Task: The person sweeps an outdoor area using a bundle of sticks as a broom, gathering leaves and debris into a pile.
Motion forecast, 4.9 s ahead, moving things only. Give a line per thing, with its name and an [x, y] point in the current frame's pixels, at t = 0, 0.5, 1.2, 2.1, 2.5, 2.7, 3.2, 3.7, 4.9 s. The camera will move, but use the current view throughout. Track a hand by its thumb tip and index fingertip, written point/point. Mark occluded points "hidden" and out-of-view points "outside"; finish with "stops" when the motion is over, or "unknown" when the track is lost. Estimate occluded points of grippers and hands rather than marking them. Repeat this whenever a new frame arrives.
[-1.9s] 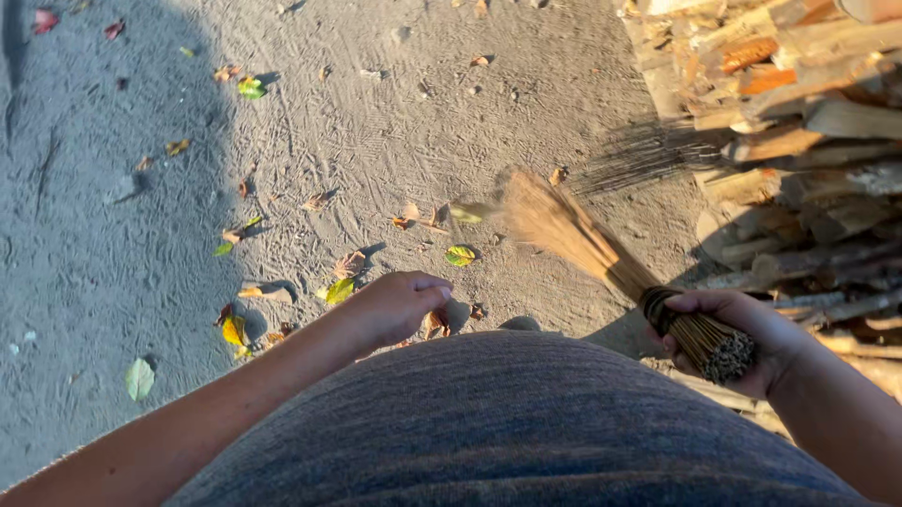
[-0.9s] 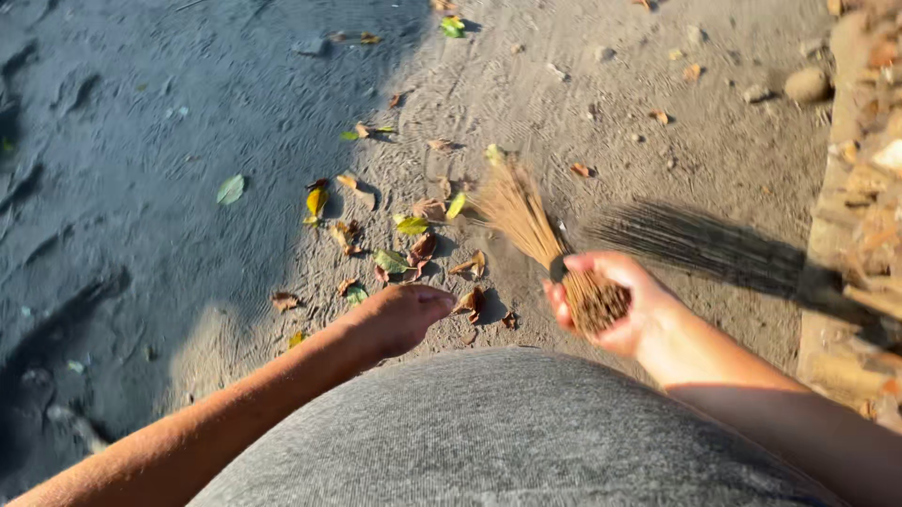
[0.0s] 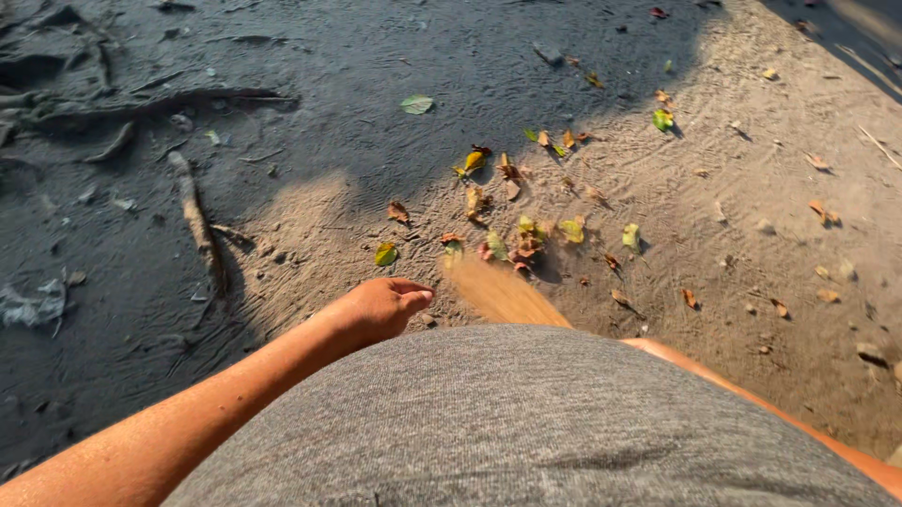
stick bundle broom: [519, 301] [525, 241] [565, 160] [498, 59] outside outside outside outside outside
left hand: [427, 297]/[431, 297] [336, 306]/[341, 304] [353, 211]/[356, 215] [417, 53]/[418, 70] outside/[371, 8] outside outside outside outside
right hand: [605, 298]/[600, 321] [544, 259]/[540, 271] [561, 172]/[562, 186] [534, 63]/[531, 79] [469, 18]/[465, 29] outside outside outside outside

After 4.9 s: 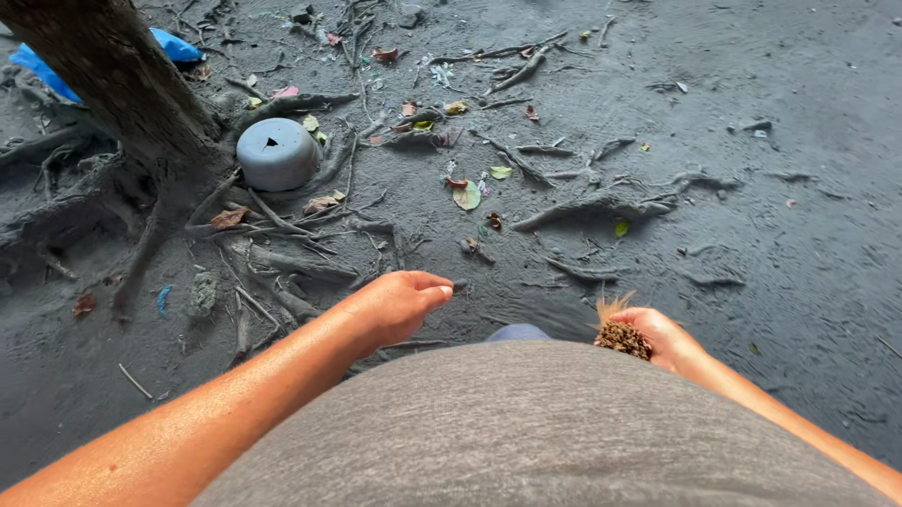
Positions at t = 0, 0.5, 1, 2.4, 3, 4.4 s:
stick bundle broom: [620, 331] [452, 104] [489, 112] [654, 122] [877, 190] outside
left hand: [447, 293]/[449, 292] [385, 147]/[387, 159] [449, 66]/[450, 80] [645, 80]/[651, 94] [888, 82]/[870, 102] outside
right hand: [623, 311]/[608, 318] [468, 97]/[451, 113] [503, 116]/[487, 124] [684, 167]/[669, 176] [870, 197]/[842, 203] outside

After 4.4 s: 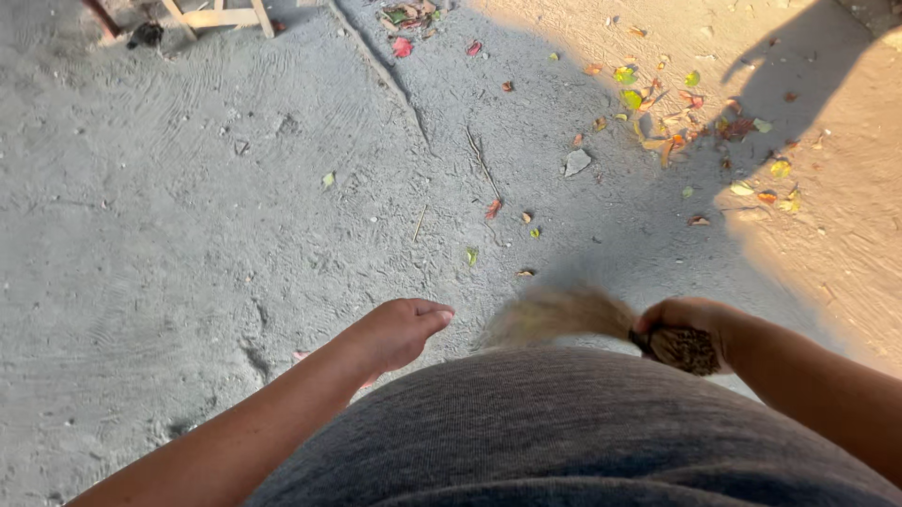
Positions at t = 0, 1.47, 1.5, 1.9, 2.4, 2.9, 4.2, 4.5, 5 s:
stick bundle broom: [613, 323] [674, 116] [678, 123] [676, 121] [699, 37] outside [875, 56] outside outside
left hand: [446, 317]/[447, 318] [595, 82]/[586, 98] [599, 83]/[591, 99] [647, 33]/[641, 52] outside outside outside outside outside
right hand: [634, 336]/[641, 349] [674, 152]/[667, 163] [680, 160]/[671, 171] [686, 111]/[670, 111] [697, 38]/[692, 49] outside [871, 52]/[862, 63] outside outside/[897, 57]

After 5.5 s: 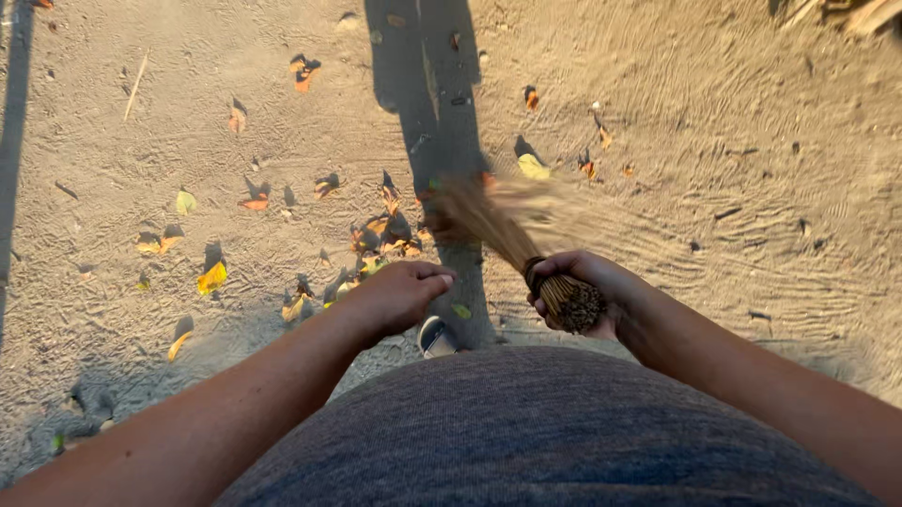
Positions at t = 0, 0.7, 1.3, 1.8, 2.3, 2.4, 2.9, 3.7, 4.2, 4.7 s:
stick bundle broom: [519, 256] [498, 196] [330, 461] outside outside outside outside outside outside outside
left hand: [447, 282]/[454, 279] [421, 349]/[420, 340] [321, 489]/[329, 471] outside outside outside outside outside outside outside
right hand: [545, 267]/[540, 276] [520, 202]/[519, 213] [391, 428]/[380, 413] outside outside outside outside outside outside outside

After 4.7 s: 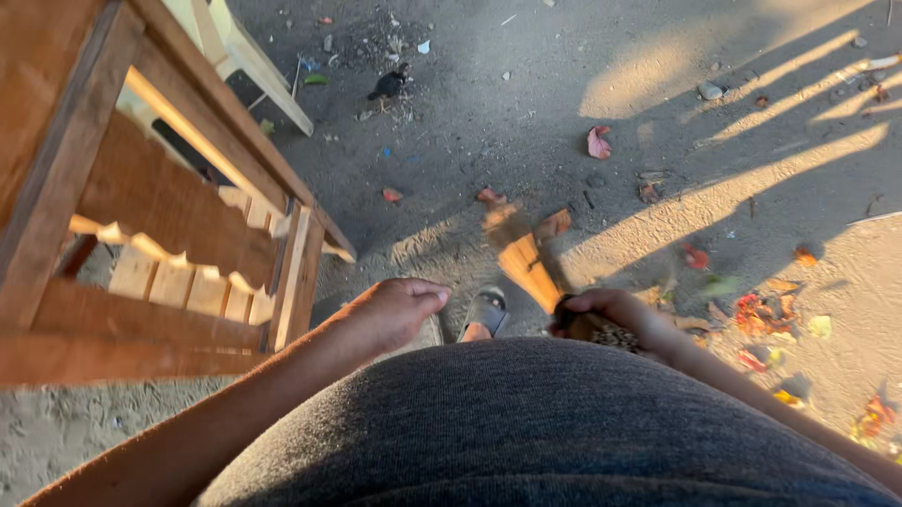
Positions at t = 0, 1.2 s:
stick bundle broom: [545, 284] [525, 84]
left hand: [441, 301]/[448, 300] [409, 78]/[411, 90]
right hand: [572, 302]/[562, 315] [528, 82]/[526, 97]

